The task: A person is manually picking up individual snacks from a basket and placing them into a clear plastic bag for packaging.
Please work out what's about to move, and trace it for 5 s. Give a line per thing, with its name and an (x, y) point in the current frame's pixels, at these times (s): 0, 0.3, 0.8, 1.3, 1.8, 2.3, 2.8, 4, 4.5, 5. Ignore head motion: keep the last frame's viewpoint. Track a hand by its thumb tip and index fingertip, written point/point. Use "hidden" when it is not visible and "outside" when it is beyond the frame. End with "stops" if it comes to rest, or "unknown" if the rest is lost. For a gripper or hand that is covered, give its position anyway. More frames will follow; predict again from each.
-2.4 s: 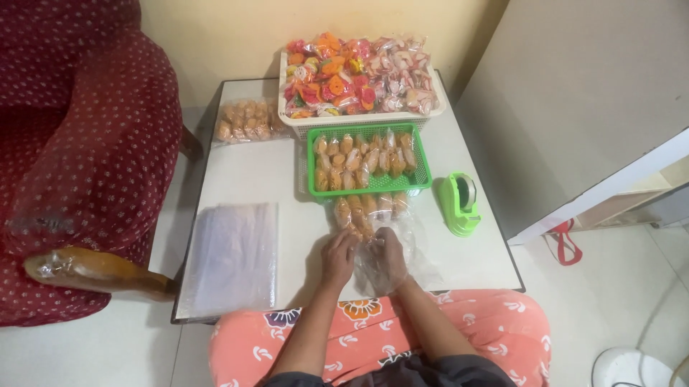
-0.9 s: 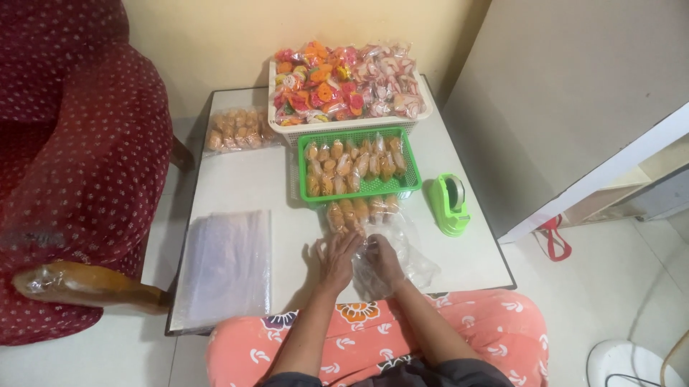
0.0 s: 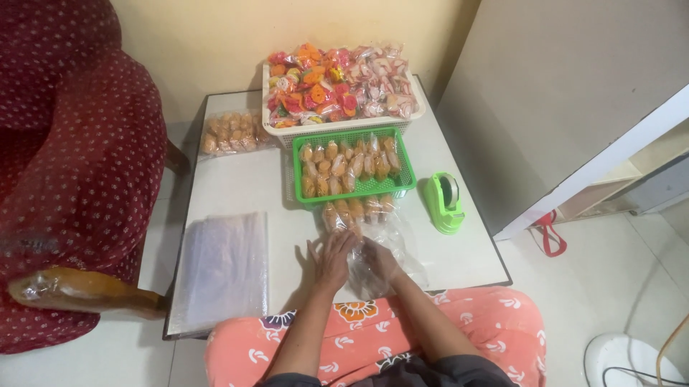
wrapped brown snack: (352, 230) (352, 231) (351, 233) (354, 234) (352, 235) (356, 241) (360, 242) hidden hidden hidden
wrapped brown snack: (348, 183) (348, 183) (348, 183) (348, 183) (346, 184) (356, 171) (416, 273) (378, 232) stops
left hand: (335, 258)/(355, 241) (338, 253)/(357, 242) (339, 250)/(356, 242) (340, 250)/(356, 240) (344, 249)/(355, 241) (343, 251)/(355, 239) (341, 253)/(353, 237) (388, 270)/(375, 244) (369, 247)/(364, 245) (363, 244)/(369, 234)
right hand: (363, 256)/(363, 237) (367, 252)/(367, 239) (387, 278)/(381, 272) (396, 191)/(394, 189) (348, 189)/(341, 180) (363, 174)/(359, 165) (434, 269)/(424, 261) (379, 253)/(374, 232) (390, 261)/(384, 257) (379, 185)/(377, 180)

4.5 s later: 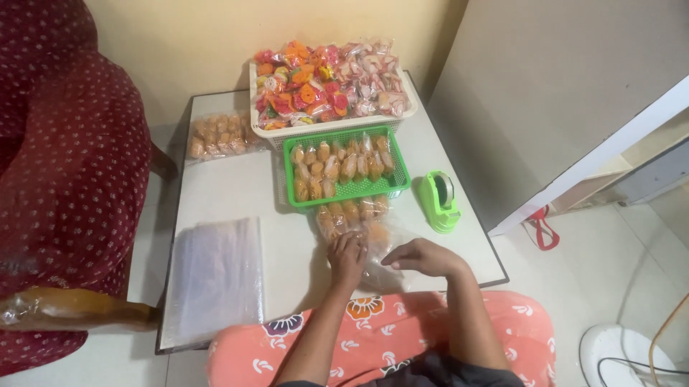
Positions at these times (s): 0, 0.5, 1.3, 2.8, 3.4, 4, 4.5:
wrapped brown snack: (349, 167) (349, 167) (348, 177) (371, 228) (389, 238) stops
left hand: (365, 248)/(360, 247) (360, 246)/(365, 235) (360, 241)/(362, 228) (361, 244)/(361, 225) (357, 245)/(357, 225) stops
right hand: (388, 264)/(382, 260) (374, 185)/(371, 180) (339, 186)/(348, 176) (376, 244)/(376, 249) (402, 211)/(393, 206) (364, 178)/(359, 169) (364, 177)/(359, 170)

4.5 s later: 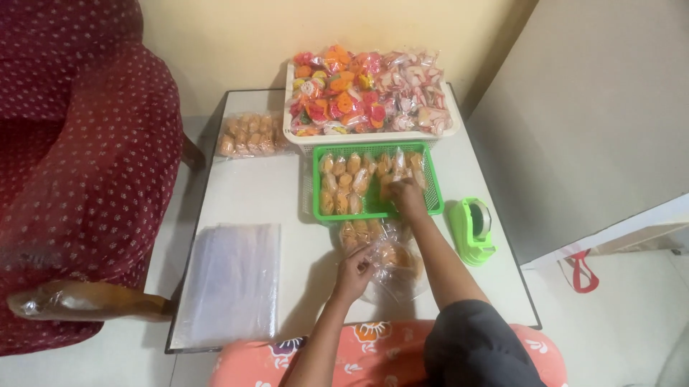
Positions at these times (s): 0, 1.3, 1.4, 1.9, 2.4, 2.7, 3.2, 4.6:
clear plastic bag being filled: (380, 258) (386, 263) (386, 262) (383, 258) (383, 266) (386, 269) stops
wrapped brown snack: (388, 187) (415, 263) (416, 262) (422, 264) (429, 276) (430, 286) (439, 318) (439, 318)
left hand: (376, 264)/(376, 244) (378, 276)/(392, 256) (378, 277)/(389, 256) (360, 270)/(359, 254) (359, 274)/(359, 257) (361, 273)/(358, 256) (352, 270)/(343, 254) (357, 275)/(359, 267)
right hand: (390, 195)/(386, 187) (409, 261)/(408, 264) (411, 264)/(412, 266) (397, 275)/(395, 278) (415, 301)/(416, 285) (396, 291)/(389, 283) (370, 296)/(366, 273) (365, 278)/(368, 264)

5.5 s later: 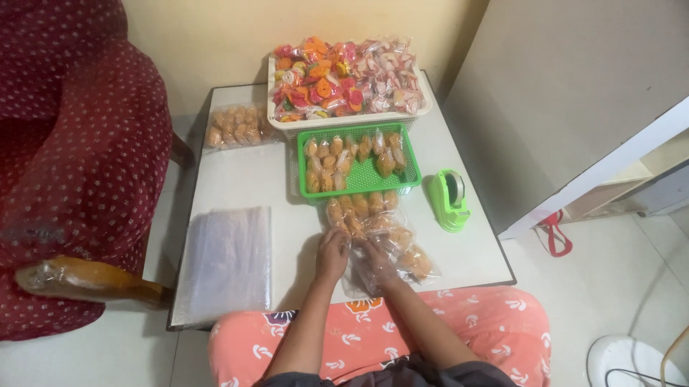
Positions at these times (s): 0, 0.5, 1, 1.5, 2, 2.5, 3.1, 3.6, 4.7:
left hand: (345, 245)/(347, 239) (346, 246)/(348, 238) (350, 247)/(356, 236) (352, 250)/(362, 236) (352, 249)/(361, 234) (350, 250)/(360, 234) (348, 249)/(359, 235) (350, 250)/(360, 234) (350, 248)/(369, 228)
right hand: (357, 260)/(351, 242) (360, 256)/(352, 237) (367, 252)/(357, 236) (353, 262)/(351, 246) (368, 251)/(367, 243) (373, 247)/(366, 234) (371, 234)/(374, 232) (364, 260)/(361, 232) (358, 272)/(362, 232)

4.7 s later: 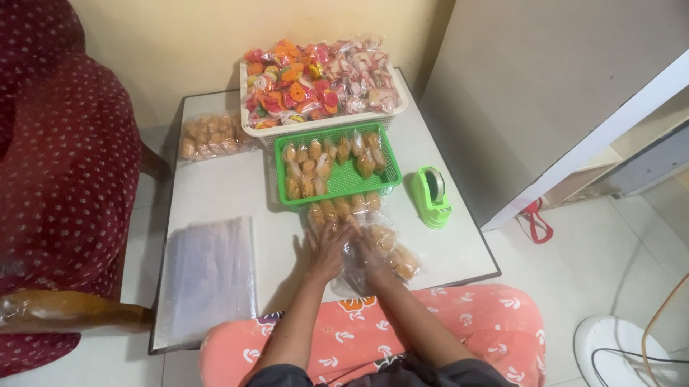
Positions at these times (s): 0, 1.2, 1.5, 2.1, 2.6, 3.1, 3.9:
wrapped brown snack: (381, 238) (370, 227) stops
wrapped brown snack: (404, 262) (404, 262) (404, 262) (404, 262) (409, 262) (403, 256) (385, 234)
right hand: (346, 276)/(347, 235) (369, 244)/(376, 233) (367, 244)/(376, 232) (379, 228)/(372, 236) (382, 260)/(383, 238) (394, 253)/(392, 247) (398, 237)/(405, 230)

